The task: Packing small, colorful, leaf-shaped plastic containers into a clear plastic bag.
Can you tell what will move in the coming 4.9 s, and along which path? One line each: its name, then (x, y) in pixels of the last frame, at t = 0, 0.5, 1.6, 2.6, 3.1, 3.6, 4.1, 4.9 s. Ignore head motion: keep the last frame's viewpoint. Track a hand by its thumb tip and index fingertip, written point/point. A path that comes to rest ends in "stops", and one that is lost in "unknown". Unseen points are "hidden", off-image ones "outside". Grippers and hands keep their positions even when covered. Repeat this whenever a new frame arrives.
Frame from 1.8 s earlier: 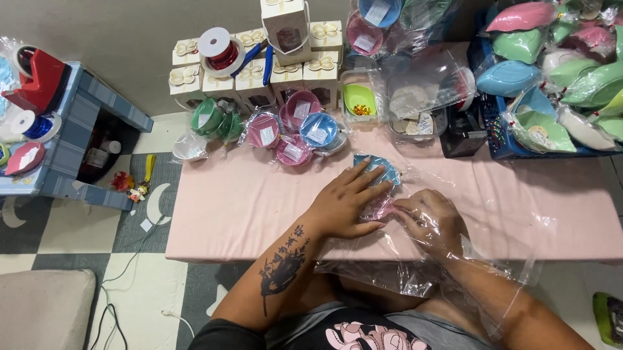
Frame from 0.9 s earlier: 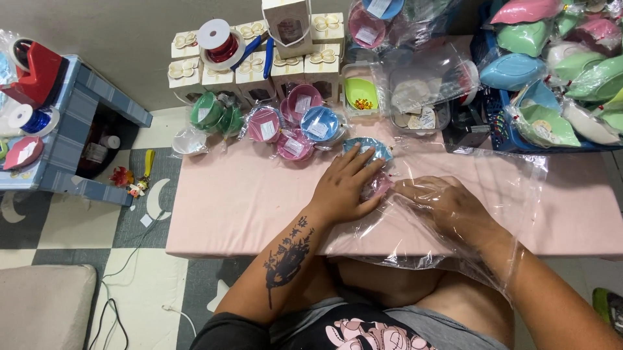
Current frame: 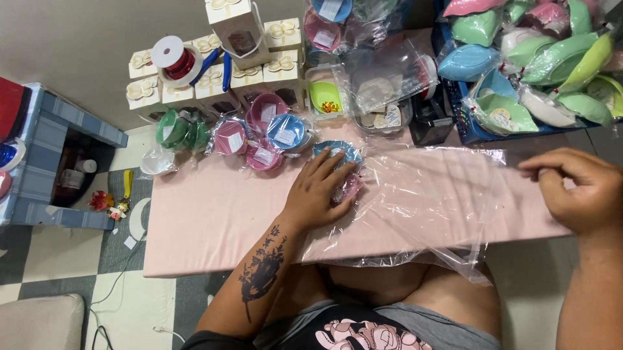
large clear plastic bag: (409, 206) (411, 207) (408, 211) (408, 215) (394, 214) (399, 221) (404, 227) (394, 233)
blue leaf-shaped dish: (337, 154) (340, 153) (337, 158) (332, 166) stops
pink leaf-shaped dish: (345, 189) (346, 188) (345, 191) (337, 193) (332, 194) stops
green leaf-shaped dish: (503, 115) (482, 109) (490, 219) (394, 208) (379, 207) (378, 214) (372, 225) (353, 229)
left hand: (353, 197)/(355, 163) (354, 197)/(356, 162) (352, 200)/(354, 164) (346, 214)/(355, 191) (418, 274)/(418, 265) (445, 296)/(463, 285) (300, 204)/(305, 195) (342, 308)/(320, 257)
right hand: (549, 165)/(524, 167) (470, 122)/(480, 96) (516, 245)/(511, 238) (428, 223)/(417, 210) (408, 221)/(398, 214) (426, 217)/(410, 197) (437, 231)/(419, 202) (383, 239)/(388, 233)

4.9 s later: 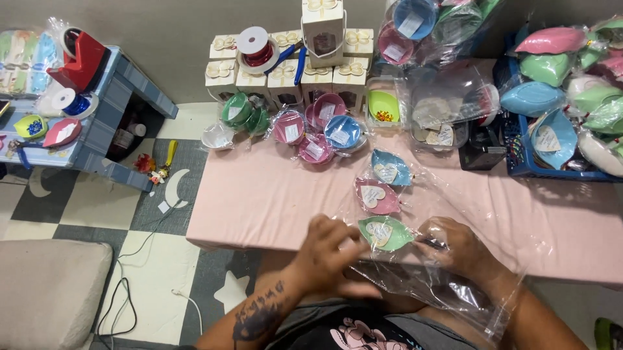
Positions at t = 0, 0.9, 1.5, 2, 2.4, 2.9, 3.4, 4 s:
large clear plastic bag: (433, 243) (441, 238) (433, 239) (430, 237) (436, 236) (443, 231) stops
pink leaf-shaped dish: (377, 197) (377, 197) (377, 197) (377, 197) (387, 201) (390, 202) (392, 203) (378, 199)
green leaf-shaped dish: (386, 233) (381, 237) (369, 235) (373, 236) (380, 236) stops
left hand: (379, 299)/(364, 249) (410, 283)/(420, 284) (413, 284)/(425, 283) (392, 281)/(398, 278) (400, 207)/(398, 173) (414, 214)/(404, 169) (406, 211)/(400, 175) (363, 192)/(371, 174)
right hand: (415, 248)/(421, 243) (411, 256)/(407, 236) (403, 251)/(409, 234) (404, 247)/(408, 229) (421, 237)/(419, 207) (426, 222)/(426, 198) (424, 220)/(413, 207) (420, 232)/(406, 206)

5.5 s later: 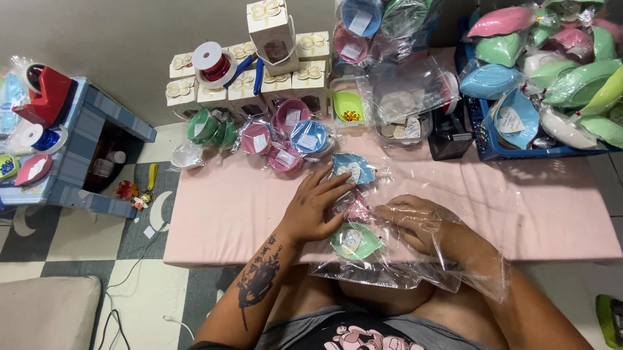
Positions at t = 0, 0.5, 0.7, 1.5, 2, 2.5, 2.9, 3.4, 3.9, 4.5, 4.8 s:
green leaf-shaped dish: (604, 130) (604, 130) (604, 130) (604, 130) (604, 130) (604, 130) (604, 130) (604, 130) (604, 130) (572, 208) (572, 197)
white leaf-shaped dish: (567, 128) (567, 128) (567, 128) (567, 128) (567, 128) (567, 128) (562, 130) (575, 135) (523, 191) (488, 192) (488, 192)
right hand: (400, 235)/(381, 220) (398, 242)/(387, 215) (407, 246)/(399, 226) (394, 248)/(375, 228) (401, 250)/(402, 235) (572, 192)/(556, 187) (569, 148)/(585, 139) (603, 145)/(609, 147) (528, 218)/(519, 214) (609, 208)/(608, 198) (524, 223)/(535, 202)

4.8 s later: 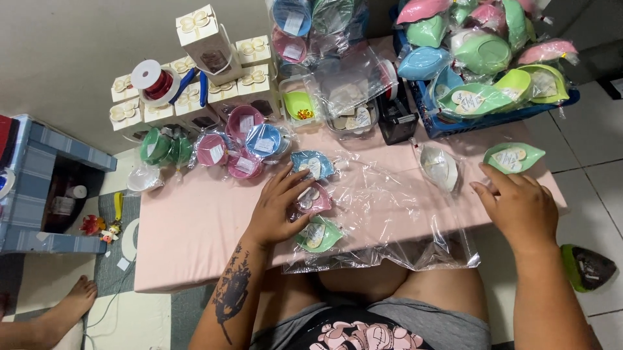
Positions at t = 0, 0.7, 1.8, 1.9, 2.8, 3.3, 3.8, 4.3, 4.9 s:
large clear plastic bag: (380, 214) (380, 214) (382, 215) (382, 217) (387, 216) (382, 213) (368, 211) (362, 209) (357, 209)
green leaf-shaped dish: (513, 157) (497, 151) (507, 229) (489, 228) (460, 212) (395, 206) (377, 192) (345, 174) (333, 173)
right hand: (477, 188)/(483, 167) (486, 184)/(522, 146) (530, 246)/(515, 236) (510, 249)/(495, 237) (494, 227)/(471, 224) (427, 220)/(407, 210) (414, 209)/(391, 200) (371, 190)/(353, 181) (354, 195)/(350, 180)

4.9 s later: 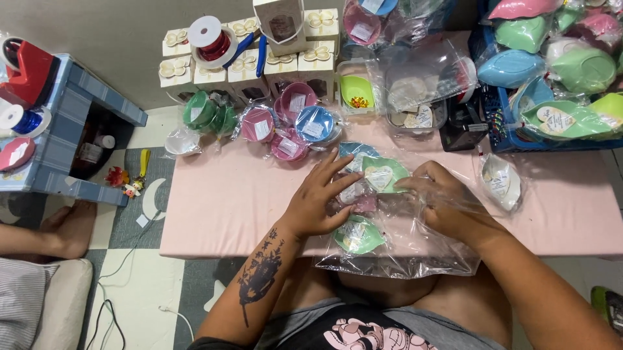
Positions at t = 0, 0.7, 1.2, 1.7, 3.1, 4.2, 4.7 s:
large clear plastic bag: (404, 219) (404, 217) (406, 217) (400, 214) (405, 217) (426, 226) (430, 227)
pink leaf-shaped dish: (357, 198) (358, 201) (359, 204) (359, 204) (361, 207) (374, 210) (374, 211)
green leaf-shaped dish: (384, 175) (380, 168) (372, 167) (363, 164) (364, 165) (372, 168) (372, 167)
white leaf-shaped dish: (500, 181) (500, 181) (500, 181) (500, 181) (500, 181) (508, 204) (568, 235)
left hand: (355, 207)/(364, 176) (383, 189)/(393, 189) (380, 193)/(390, 181) (349, 181)/(348, 157) (356, 195)/(365, 179) (356, 199)/(371, 177) (355, 199)/(370, 175)
right hand: (401, 203)/(398, 186) (396, 194)/(400, 176) (384, 175)/(388, 165) (398, 205)/(376, 163) (426, 205)/(424, 195) (514, 199)/(509, 182) (607, 234)/(608, 216)

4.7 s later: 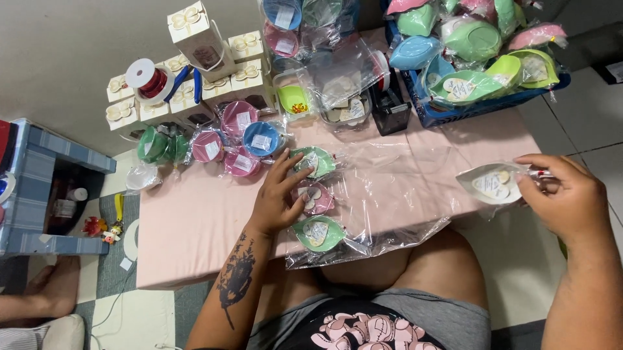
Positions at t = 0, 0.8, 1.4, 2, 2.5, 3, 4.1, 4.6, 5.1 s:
large clear plastic bag: (375, 204) (372, 205) (376, 203) (372, 198) (368, 197) stops
pink leaf-shaped dish: (314, 198) (312, 199) (311, 197) (310, 201) (302, 203) hidden hidden hidden hidden
white leaf-shaped dish: (493, 184) (433, 182) (406, 182) (350, 193) (340, 190) (321, 196) (313, 197) (318, 198) (321, 194)
left hand: (305, 193)/(312, 169) (305, 195)/(314, 170) (306, 194)/(314, 170) (307, 196)/(315, 168) (308, 197)/(313, 168) (308, 197)/(312, 176) (313, 201)/(319, 176) stops
right hand: (523, 176)/(520, 160) (462, 172)/(435, 158) (426, 180)/(413, 160) (373, 199)/(361, 180) (363, 193)/(357, 192) (344, 205)/(335, 193) (328, 204)/(319, 195) (341, 206)/(324, 192) (351, 196)/(329, 179)

